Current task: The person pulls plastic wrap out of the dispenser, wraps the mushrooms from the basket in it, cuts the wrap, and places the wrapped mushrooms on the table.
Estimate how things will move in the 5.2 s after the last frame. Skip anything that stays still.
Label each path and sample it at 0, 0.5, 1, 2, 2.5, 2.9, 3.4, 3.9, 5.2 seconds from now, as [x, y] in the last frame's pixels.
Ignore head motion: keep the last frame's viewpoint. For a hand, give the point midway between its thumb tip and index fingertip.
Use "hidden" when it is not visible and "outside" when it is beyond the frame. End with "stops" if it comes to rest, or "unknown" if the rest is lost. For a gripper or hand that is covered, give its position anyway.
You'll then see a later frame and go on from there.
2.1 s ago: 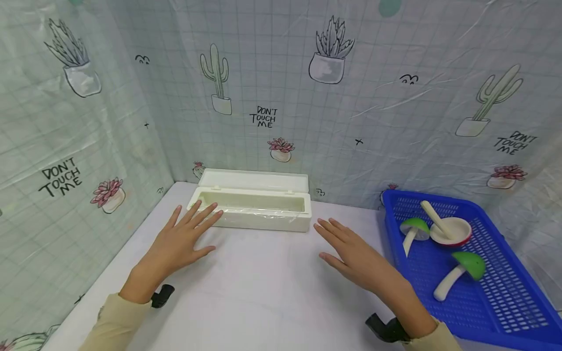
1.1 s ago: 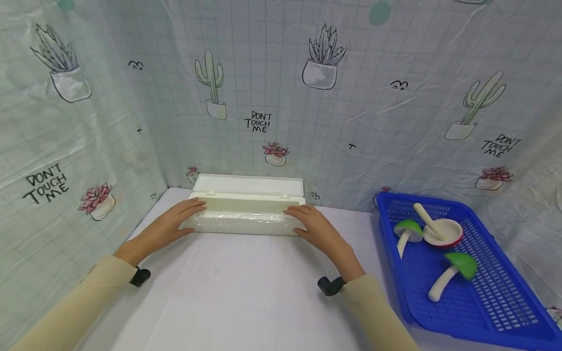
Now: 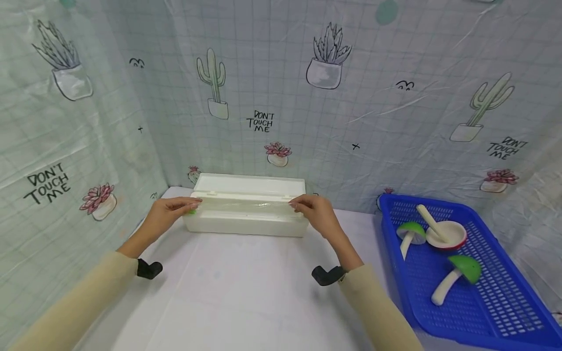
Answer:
clear plastic wrap: [245, 207] [246, 202] [246, 199] [244, 196] [245, 194] [245, 191] [246, 190] [245, 189] [245, 186]
left hand: [195, 205] [192, 196] [192, 187] [190, 177] [194, 175] [191, 174] [189, 173] [187, 171] [185, 164]
right hand: [290, 205] [291, 201] [291, 200] [290, 198] [293, 193] [293, 185] [293, 186] [294, 183] [294, 174]

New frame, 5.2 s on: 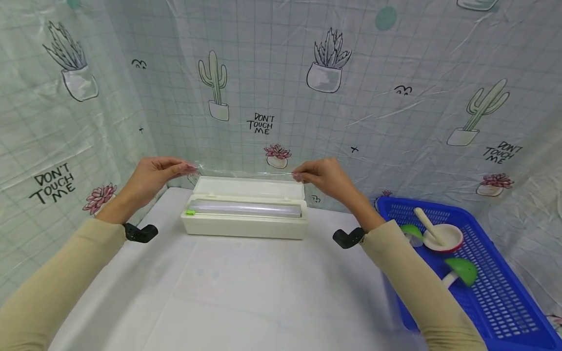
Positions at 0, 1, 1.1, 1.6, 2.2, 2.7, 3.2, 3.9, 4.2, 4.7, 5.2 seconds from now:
left hand: [186, 165] [184, 162] [184, 163] [183, 162] [183, 161] [182, 160] [181, 157] [176, 154] [176, 153] [174, 152] [178, 171]
right hand: [294, 176] [293, 173] [294, 173] [294, 172] [294, 171] [295, 168] [296, 166] [296, 163] [296, 162] [298, 159] [303, 178]

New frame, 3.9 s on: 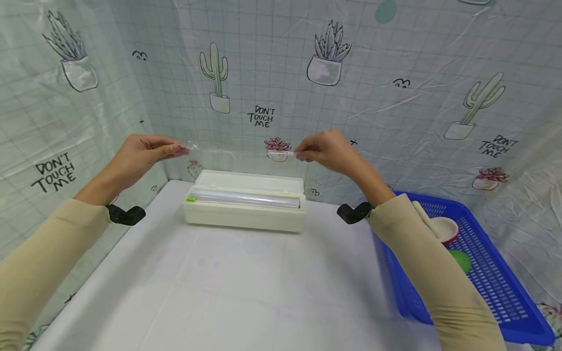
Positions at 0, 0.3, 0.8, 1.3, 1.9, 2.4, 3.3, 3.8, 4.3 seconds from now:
clear plastic wrap: [243, 172] [243, 172] [243, 171] [243, 180] [250, 242] [252, 243] [246, 247] stops
left hand: [178, 146] [177, 146] [176, 144] [179, 164] [192, 247] [201, 252] [201, 242] [204, 261] [204, 263]
right hand: [296, 155] [296, 154] [298, 151] [303, 170] [303, 266] [296, 277] [291, 280] [300, 271] [400, 205]

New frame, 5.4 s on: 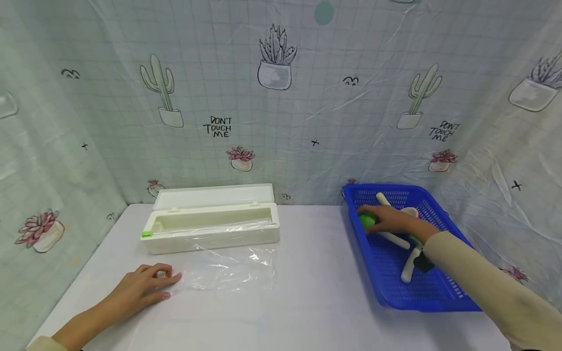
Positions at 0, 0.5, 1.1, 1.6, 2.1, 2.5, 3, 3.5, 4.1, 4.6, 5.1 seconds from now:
clear plastic wrap: [223, 264] [224, 266] [224, 266] [222, 266] [221, 265] [215, 269] [219, 271] [213, 270] [224, 262] [228, 258] [221, 253]
green-capped toy mushroom: [378, 229] [382, 208] [357, 201] [308, 213] [271, 231] [228, 254] [200, 262] [206, 264] [210, 263] [215, 258] [213, 258]
left hand: [174, 288] [171, 287] [168, 292] [167, 294] [168, 291] [168, 293] [168, 294] [168, 285] [193, 269] [198, 265] [198, 267]
right hand: [359, 225] [364, 204] [338, 197] [289, 216] [251, 237] [213, 264] [185, 272] [188, 271] [200, 258] [263, 277] [236, 246]

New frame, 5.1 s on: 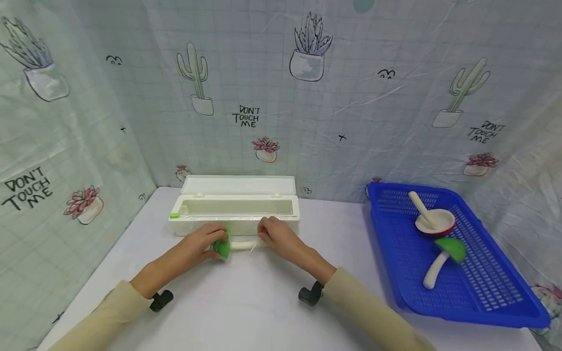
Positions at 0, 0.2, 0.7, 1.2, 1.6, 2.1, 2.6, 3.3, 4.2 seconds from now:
clear plastic wrap: [243, 242] [243, 242] [241, 229] [239, 201] [243, 193] [244, 181] [239, 176] [236, 177] [236, 168]
green-capped toy mushroom: [235, 246] [236, 245] [233, 232] [230, 199] [235, 189] [235, 176] [230, 171] [228, 171] [228, 158]
left hand: [221, 253] [221, 251] [216, 223] [213, 202] [215, 188] [218, 173] [212, 169] [210, 170] [209, 155]
right hand: [258, 236] [258, 241] [261, 233] [259, 197] [261, 190] [263, 178] [258, 172] [258, 173] [256, 164]

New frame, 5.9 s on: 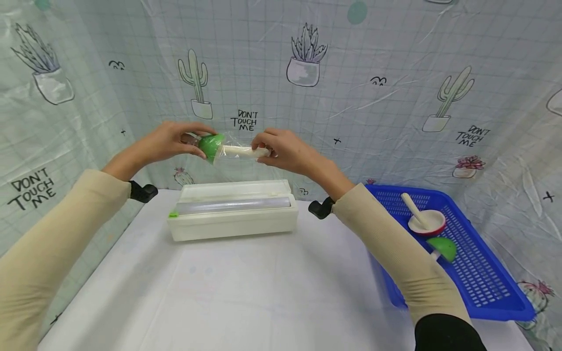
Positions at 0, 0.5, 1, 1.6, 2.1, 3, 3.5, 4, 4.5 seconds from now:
clear plastic wrap: [234, 163] [234, 160] [233, 157] [232, 156] [232, 154] [232, 153] [230, 149] [229, 147] [234, 181]
green-capped toy mushroom: [226, 149] [225, 145] [225, 142] [224, 140] [223, 138] [222, 136] [220, 131] [219, 129] [224, 173]
left hand: [207, 145] [207, 141] [206, 138] [205, 136] [204, 134] [202, 130] [200, 126] [199, 124] [203, 173]
right hand: [254, 156] [254, 154] [254, 150] [252, 148] [253, 147] [251, 145] [251, 140] [252, 138] [259, 172]

